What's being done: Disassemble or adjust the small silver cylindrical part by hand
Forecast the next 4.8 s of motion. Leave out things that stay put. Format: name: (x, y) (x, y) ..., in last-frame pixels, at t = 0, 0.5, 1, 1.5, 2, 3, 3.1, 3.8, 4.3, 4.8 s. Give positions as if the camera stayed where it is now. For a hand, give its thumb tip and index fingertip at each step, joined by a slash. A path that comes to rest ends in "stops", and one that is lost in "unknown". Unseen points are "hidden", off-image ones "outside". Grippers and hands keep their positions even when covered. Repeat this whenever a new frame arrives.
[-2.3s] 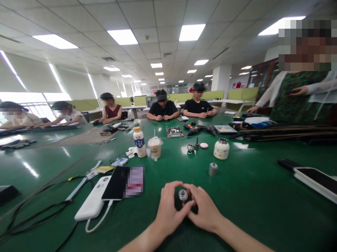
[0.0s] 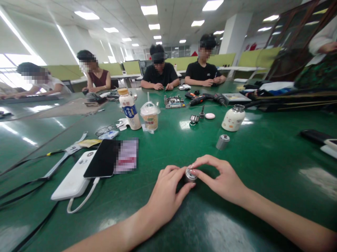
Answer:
tiny metal nut: (190, 169) (194, 164) (197, 160) (192, 170) (197, 161) hidden hidden hidden hidden hidden
right hand: (192, 171)/(191, 170) (192, 173)/(192, 165) (199, 161)/(198, 158) (194, 169)/(194, 169) (199, 162)/(198, 159) (195, 171)/(196, 174) (195, 171)/(197, 176) (197, 175)/(194, 164) (204, 175)/(196, 168) (197, 173)/(197, 171)

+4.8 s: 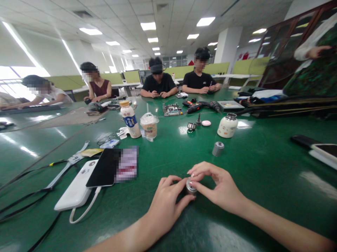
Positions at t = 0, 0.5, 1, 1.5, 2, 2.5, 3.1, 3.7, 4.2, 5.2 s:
tiny metal nut: hidden (195, 168) (194, 172) (193, 176) (192, 182) hidden hidden (196, 168) (195, 171) (193, 181)
right hand: (192, 180)/(192, 178) (196, 170)/(196, 163) (193, 181)/(191, 175) (193, 183)/(190, 180) (198, 185)/(191, 176) (193, 182)/(191, 173) (192, 182)/(192, 172) (196, 169)/(196, 162) (194, 182)/(192, 176) (199, 182)/(191, 175)

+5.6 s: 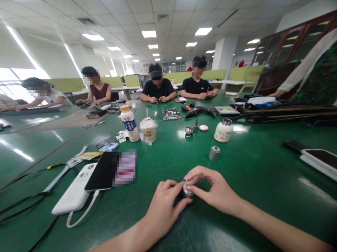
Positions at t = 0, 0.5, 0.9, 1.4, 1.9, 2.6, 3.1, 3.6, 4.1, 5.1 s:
tiny metal nut: (191, 178) (193, 172) (188, 174) hidden hidden (193, 171) (189, 175) hidden hidden (192, 171)
right hand: (189, 187)/(186, 183) (194, 175)/(193, 167) (192, 177)/(192, 169) (189, 187)/(185, 183) (190, 188)/(187, 179) (194, 172)/(194, 166) (192, 177)/(191, 170) (190, 187)/(187, 185) (192, 188)/(187, 179) (193, 173)/(194, 166)

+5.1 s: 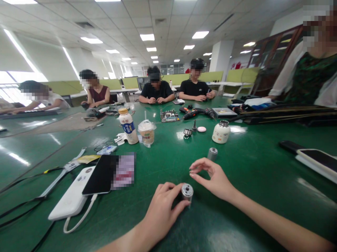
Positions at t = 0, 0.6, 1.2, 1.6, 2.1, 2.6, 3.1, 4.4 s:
tiny metal nut: (190, 173) hidden hidden (189, 173) (191, 176) (186, 187) (187, 188) (191, 176)
right hand: (191, 174)/(192, 168) (188, 189)/(186, 186) (186, 190)/(185, 183) (190, 173)/(191, 169) (191, 178)/(191, 173) (185, 189)/(186, 185) (187, 181)/(188, 175) (191, 177)/(190, 167)

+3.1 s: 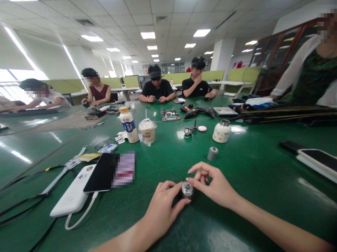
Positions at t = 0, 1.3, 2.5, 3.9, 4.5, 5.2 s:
tiny metal nut: (187, 186) (191, 174) hidden (189, 180) hidden hidden
right hand: (187, 180)/(188, 174) (191, 176)/(190, 166) (191, 188)/(187, 177) (190, 181)/(188, 175) (189, 188)/(183, 184) (188, 188)/(182, 181)

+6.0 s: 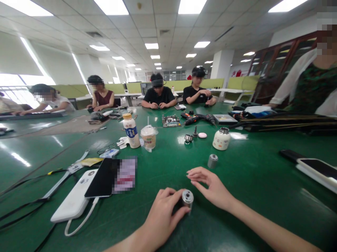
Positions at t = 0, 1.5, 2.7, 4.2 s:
tiny metal nut: (191, 180) hidden (193, 184) (187, 195)
right hand: (192, 182)/(189, 177) (187, 197)/(183, 193) (192, 190)/(188, 175) (187, 202)/(185, 194)

